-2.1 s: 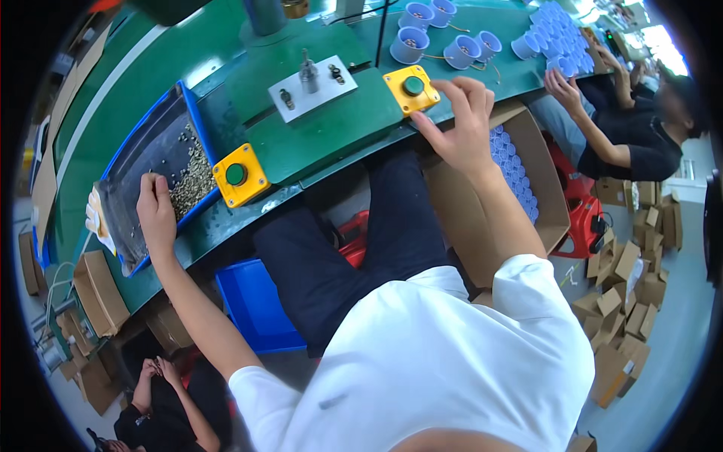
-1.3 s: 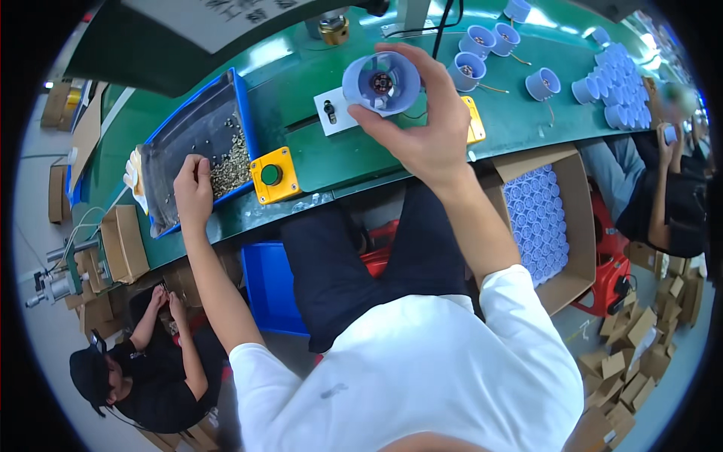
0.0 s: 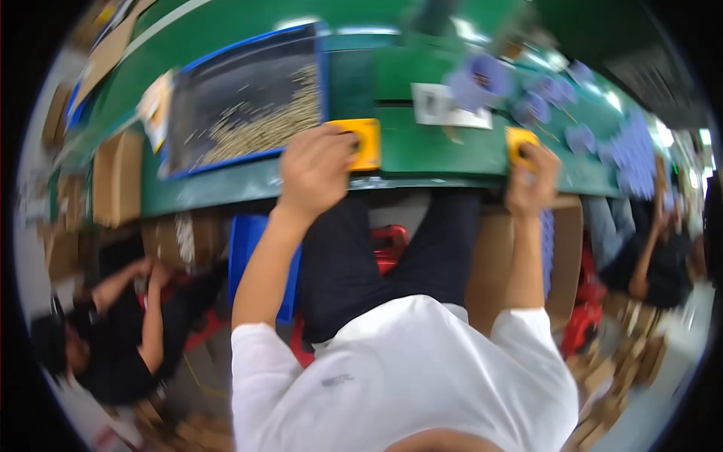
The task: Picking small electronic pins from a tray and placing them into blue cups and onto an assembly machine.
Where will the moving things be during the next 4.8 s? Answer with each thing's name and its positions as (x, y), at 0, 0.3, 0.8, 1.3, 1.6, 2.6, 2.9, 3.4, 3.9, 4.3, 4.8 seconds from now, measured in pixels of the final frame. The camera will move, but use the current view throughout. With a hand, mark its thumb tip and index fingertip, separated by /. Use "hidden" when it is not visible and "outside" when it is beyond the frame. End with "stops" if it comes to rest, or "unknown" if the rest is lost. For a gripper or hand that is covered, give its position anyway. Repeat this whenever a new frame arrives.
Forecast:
blue plastic cup with wire: (479, 81) (479, 81) (479, 81) (479, 81) (479, 81) (479, 81) (479, 81) (479, 81) (479, 81) (479, 81) (608, 90)
left hand: (350, 153)/(350, 144) (352, 155)/(348, 149) (356, 132)/(356, 126) (334, 120)/(336, 112) (404, 95)/(405, 84) (359, 147)/(356, 134) (347, 142)/(347, 132) (342, 90)/(338, 77) (338, 75)/(334, 66) (309, 105)/(306, 98) (284, 118)/(279, 110)
right hand: (519, 159)/(524, 146) (524, 157)/(532, 145) (530, 153)/(540, 139) (512, 143)/(526, 130) (526, 149)/(537, 136) (521, 152)/(525, 148) (522, 153)/(527, 145) (551, 117)/(541, 105) (559, 119)/(548, 106) (472, 137)/(530, 109) (587, 74)/(606, 76)

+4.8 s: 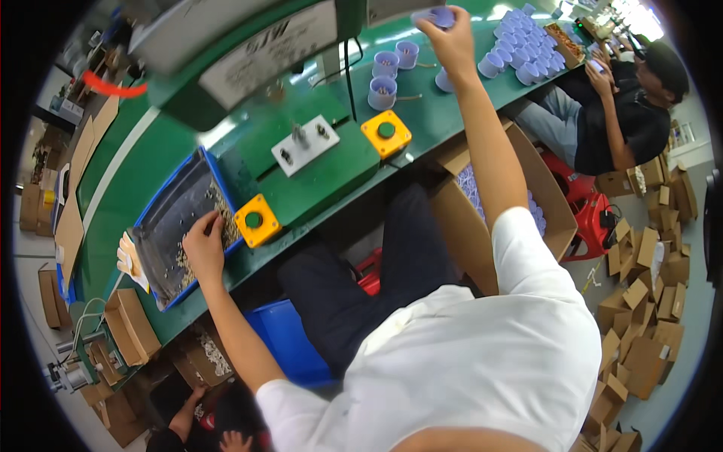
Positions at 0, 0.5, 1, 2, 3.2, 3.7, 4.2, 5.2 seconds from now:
blue plastic cup with wire: (435, 17) (425, 12) stops
blue plastic cup with wire: (445, 79) (445, 79) (445, 79) (465, 80) (464, 90) (465, 97) (473, 90) (292, 118)
left hand: (218, 218)/(213, 213) (223, 231)/(223, 226) (230, 195)/(229, 199) (230, 191)/(228, 197) unknown
right hand: (412, 20)/(435, 6) (394, 30)/(404, 24) (445, 16)/(447, 12) (467, 70)/(480, 58) (446, 76)/(470, 55) (447, 86)/(475, 70) (463, 79)/(480, 70) (307, 138)/(311, 91)

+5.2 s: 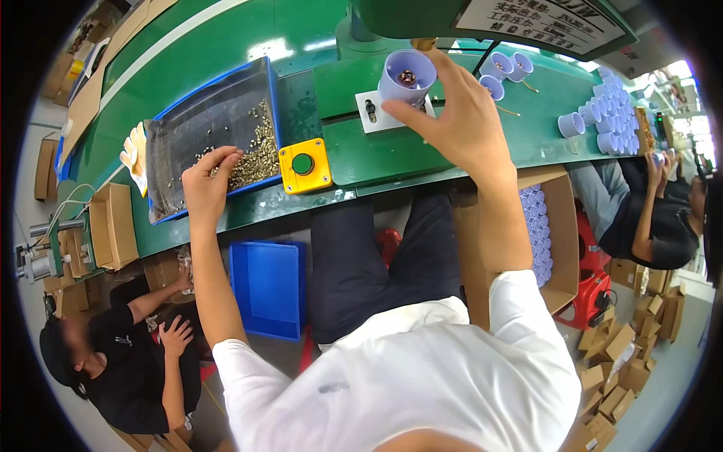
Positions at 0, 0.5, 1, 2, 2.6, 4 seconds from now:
left hand: (236, 156)/(235, 153) (282, 181)/(279, 169) (245, 138)/(243, 135) (280, 130)/(276, 122) (410, 72)/(385, 60) (243, 149)/(241, 142)
right hand: (401, 103)/(429, 56) (464, 140)/(468, 132) (486, 120)/(475, 112) (491, 138)/(488, 123) (483, 132)/(481, 118) (469, 133)/(473, 115)

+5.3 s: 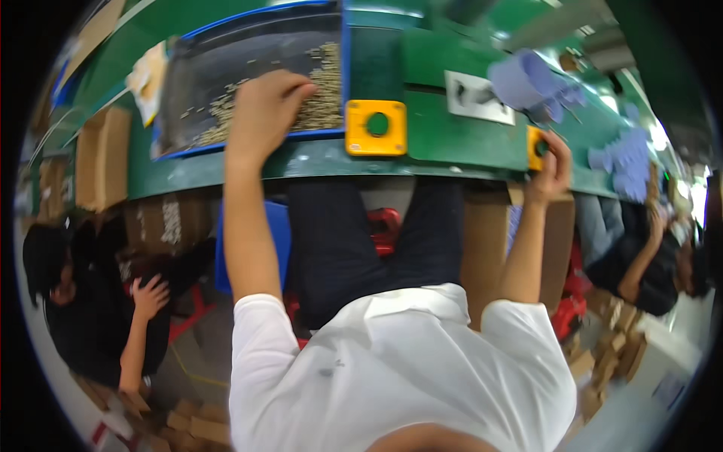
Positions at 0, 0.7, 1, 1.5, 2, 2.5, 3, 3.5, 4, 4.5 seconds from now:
blue plastic cup with wire: (520, 80) (607, 129) (637, 133) hidden hidden hidden hidden hidden hidden hidden
blue plastic cup with wire: (599, 159) hidden hidden hidden (582, 119) (537, 99) (538, 88) (522, 90) stops
left hand: (314, 87)/(312, 82) (323, 90)/(319, 88) (330, 91)/(331, 86) (319, 82)/(323, 73) (309, 87)/(310, 79) (308, 83)/(302, 80) (304, 85)/(300, 82) (318, 88)/(313, 84) (387, 147)/(383, 140) (310, 59)/(301, 63)
right hand: (548, 153)/(550, 137) (599, 127)/(612, 113) (629, 126)/(631, 122) (572, 79)/(574, 71) (579, 120)/(592, 110) (504, 102)/(550, 78) (503, 92)/(549, 67) (486, 99)/(521, 66) (540, 166)/(545, 157) (558, 144)/(554, 125)

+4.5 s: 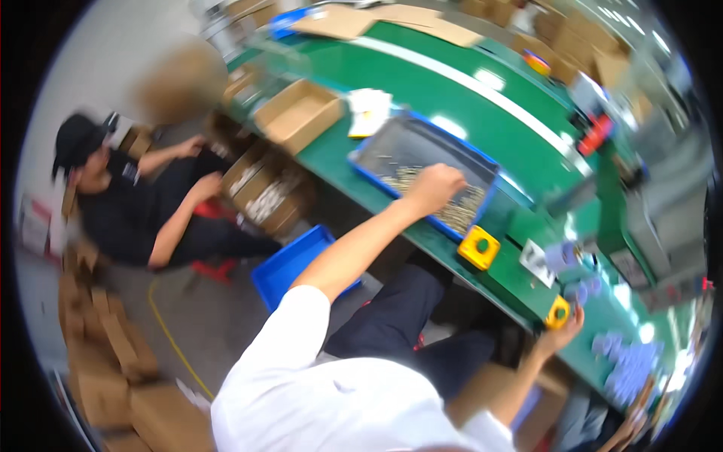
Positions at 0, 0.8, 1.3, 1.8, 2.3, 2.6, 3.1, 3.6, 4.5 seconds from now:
left hand: (465, 186)/(458, 184) (480, 203)/(476, 202) (464, 206)/(457, 205) (553, 245)/(551, 235) (549, 240)/(544, 228) (552, 247)/(549, 239) (476, 259)/(482, 250) (469, 206)/(468, 192) (466, 210)/(463, 206)
right hand: (575, 320)/(578, 307) (584, 318)/(583, 310) (557, 316)/(565, 300) (560, 306)/(565, 299) (546, 301)/(554, 294) (548, 299)/(555, 292) (567, 315)/(564, 306) (579, 310)/(580, 296) (580, 308)/(569, 306)

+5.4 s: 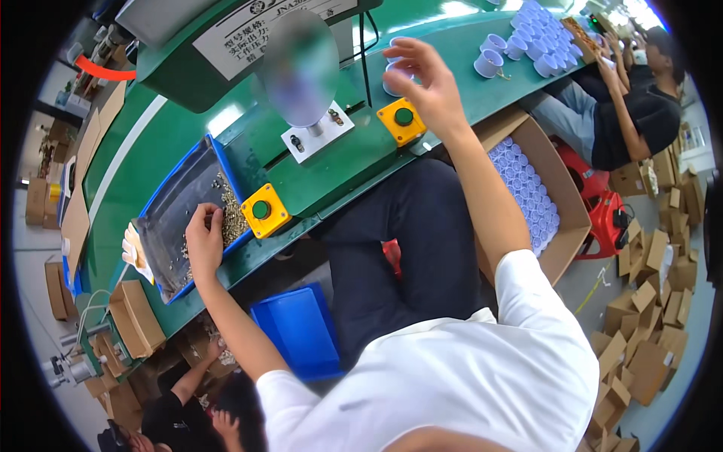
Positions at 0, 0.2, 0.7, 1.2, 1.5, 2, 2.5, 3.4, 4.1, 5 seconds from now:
blue plastic cup with wire: (303, 104) (293, 103) (450, 70) hidden hidden hidden hidden hidden hidden hidden
blue plastic cup with wire: (488, 63) (488, 63) (488, 63) (488, 63) (485, 45) (447, 84) (292, 117) (276, 109) (272, 116) (276, 127)
right hand: (384, 76)/(391, 46) (289, 143)/(294, 81) (447, 75)/(466, 56) (441, 69)/(443, 62) (472, 47)/(478, 32) (437, 90)/(459, 70) (297, 142)/(300, 86) (287, 125)/(293, 70) (294, 123)/(308, 65) (293, 134)/(295, 86)

